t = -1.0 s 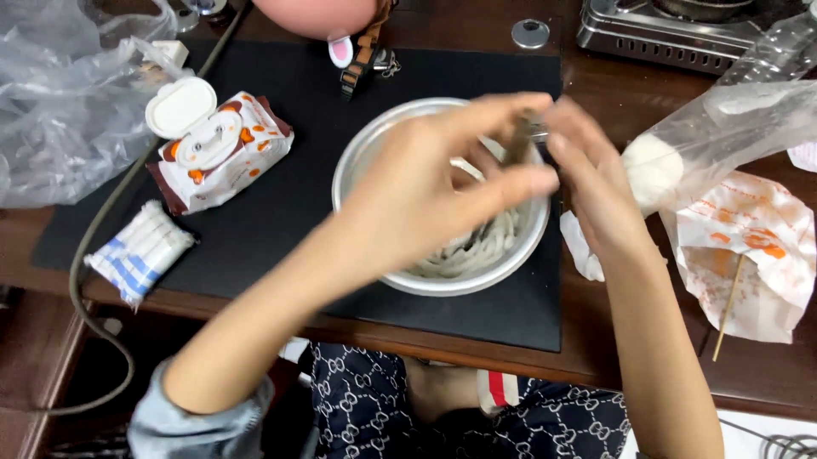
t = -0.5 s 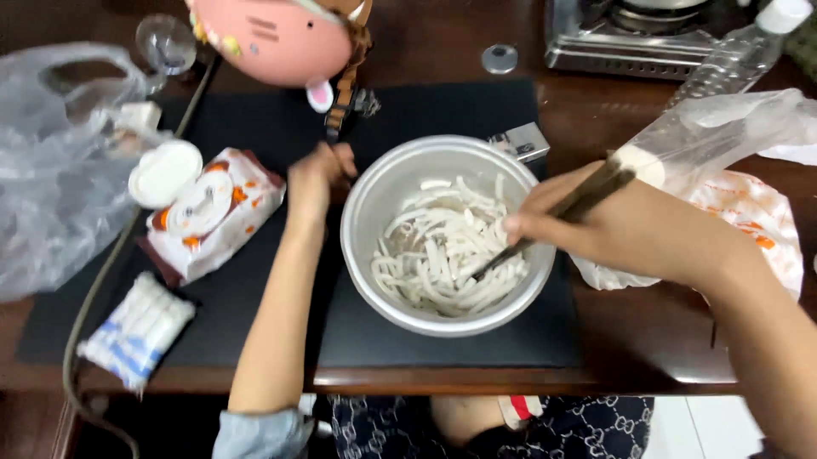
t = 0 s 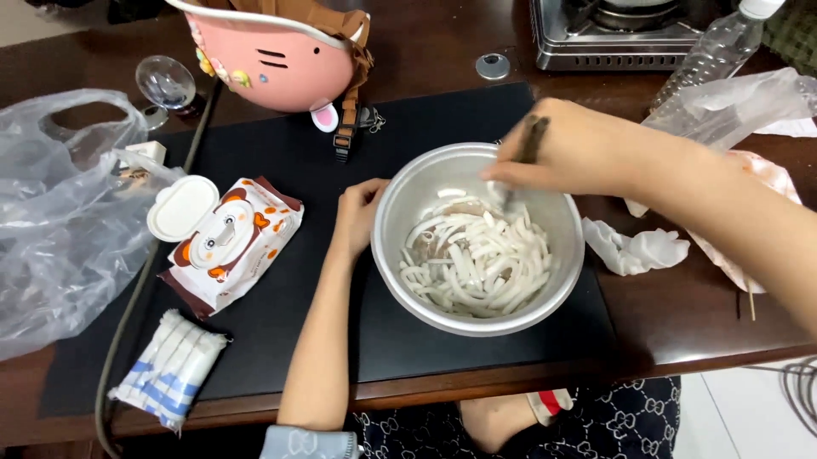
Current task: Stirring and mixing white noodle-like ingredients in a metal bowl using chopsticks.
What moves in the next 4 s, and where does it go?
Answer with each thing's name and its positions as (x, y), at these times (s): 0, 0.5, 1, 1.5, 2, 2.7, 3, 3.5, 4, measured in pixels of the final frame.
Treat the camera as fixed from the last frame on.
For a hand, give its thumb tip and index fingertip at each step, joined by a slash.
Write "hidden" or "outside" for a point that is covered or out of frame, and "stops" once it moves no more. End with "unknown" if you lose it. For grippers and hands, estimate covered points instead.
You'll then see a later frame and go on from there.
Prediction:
dark chopsticks: (521, 163) (530, 185) (538, 225) (565, 227) (569, 254) (560, 225) (560, 224) (543, 229) (592, 224)
right hand: (482, 178)/(499, 196) (477, 209)/(476, 208) (490, 244)/(479, 242) (516, 236)/(512, 233) (530, 271)/(518, 262) (509, 238)/(529, 250) (510, 241)/(516, 245) (502, 236)/(513, 236) (531, 215)/(590, 244)

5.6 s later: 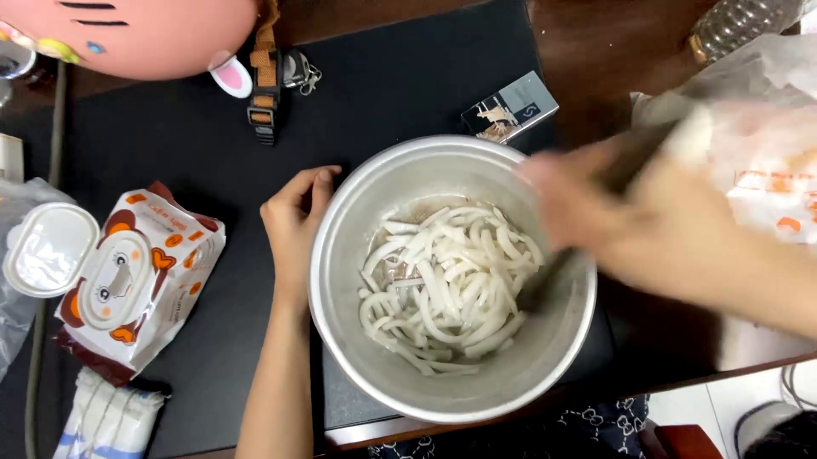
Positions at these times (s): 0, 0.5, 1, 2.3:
dark chopsticks: (600, 207) (656, 255) (568, 283) hidden
white noodles: (449, 283) (451, 276) (438, 279) outside
right hand: (569, 168)/(606, 185) (550, 267)/(609, 296) (497, 285)/(551, 314) outside

